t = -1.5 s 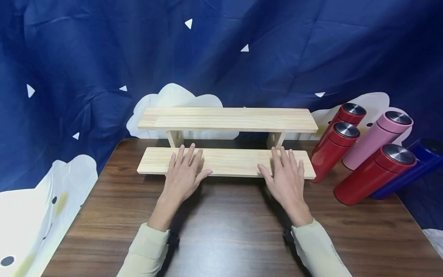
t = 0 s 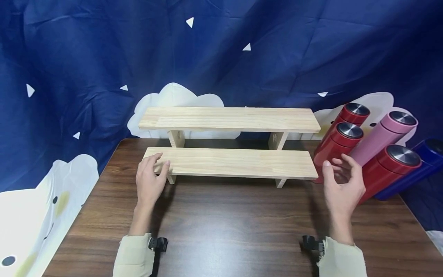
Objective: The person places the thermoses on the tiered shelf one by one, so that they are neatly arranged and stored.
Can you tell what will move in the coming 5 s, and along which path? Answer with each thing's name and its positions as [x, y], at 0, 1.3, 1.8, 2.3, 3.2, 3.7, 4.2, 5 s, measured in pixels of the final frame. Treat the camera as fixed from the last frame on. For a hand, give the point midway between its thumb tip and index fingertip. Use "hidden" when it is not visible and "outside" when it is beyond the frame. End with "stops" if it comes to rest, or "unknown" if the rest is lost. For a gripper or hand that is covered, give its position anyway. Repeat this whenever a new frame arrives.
red thermos with steel cap: [380, 175] [380, 175] [380, 175] [380, 175] [377, 174] [379, 175] [380, 173] [365, 163]
left hand: [170, 158] [148, 162] stops
right hand: [339, 158] [398, 170] [401, 174] [389, 176] [382, 176] [387, 176] [391, 172] [377, 164]

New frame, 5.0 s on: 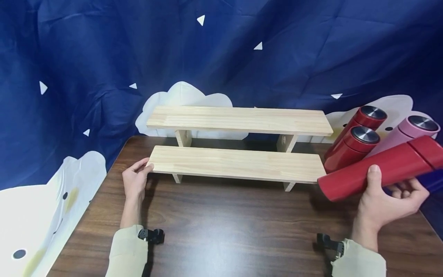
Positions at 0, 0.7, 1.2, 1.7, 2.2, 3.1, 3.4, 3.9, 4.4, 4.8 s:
red thermos with steel cap: [381, 169] [370, 157] [348, 145] [331, 138] [311, 121] [276, 97] [266, 88] [251, 76] [232, 78] [225, 78]
right hand: [395, 171] [379, 161] [358, 147] [341, 138] [321, 120] [285, 96] [276, 87] [257, 76] [239, 74] [232, 74]

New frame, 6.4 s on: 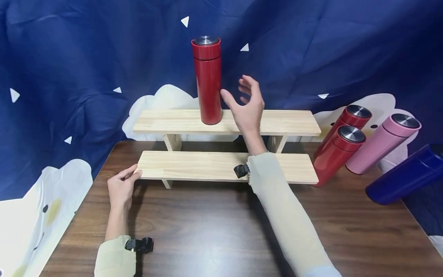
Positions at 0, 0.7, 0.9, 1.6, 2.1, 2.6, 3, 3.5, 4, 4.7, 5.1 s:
red thermos with steel cap: [337, 155] [337, 155] [337, 155] [337, 155] [337, 155] [337, 155] [337, 155] [337, 155] [337, 155] [339, 153] [347, 153]
right hand: [238, 84] [299, 94] [317, 97] [366, 106] [375, 122] [363, 135] [356, 144] [346, 152] [341, 158] [341, 158] [350, 157]

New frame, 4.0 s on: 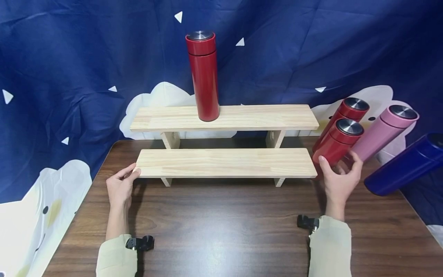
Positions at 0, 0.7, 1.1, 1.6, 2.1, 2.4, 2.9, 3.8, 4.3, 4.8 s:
red thermos with steel cap: [336, 148] [336, 146] [345, 146] [355, 137] [355, 132] [348, 129] [340, 126] [316, 117] [306, 109] [296, 96]
right hand: [339, 152] [339, 152] [349, 151] [361, 142] [359, 137] [352, 135] [344, 131] [322, 120] [312, 112] [302, 101]

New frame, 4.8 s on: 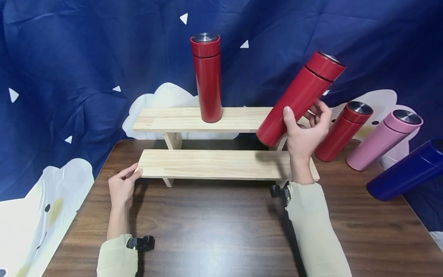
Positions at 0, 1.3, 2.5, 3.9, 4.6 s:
red thermos with steel cap: [300, 99] [274, 82] [254, 76] [251, 76] [251, 76]
right hand: [306, 103] [278, 86] [258, 78] [269, 86] [294, 100]

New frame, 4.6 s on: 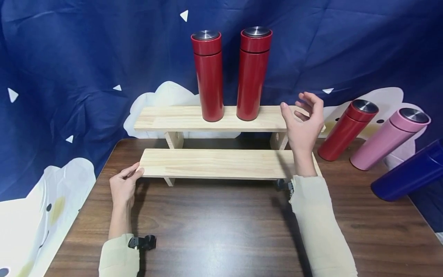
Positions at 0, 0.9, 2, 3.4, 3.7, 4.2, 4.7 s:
red thermos with steel cap: [347, 131] [347, 131] [347, 131] [347, 130] [351, 131] [357, 130] [360, 128]
right hand: [297, 99] [335, 122] [356, 135] [352, 132] [355, 132] [363, 130] [365, 127]

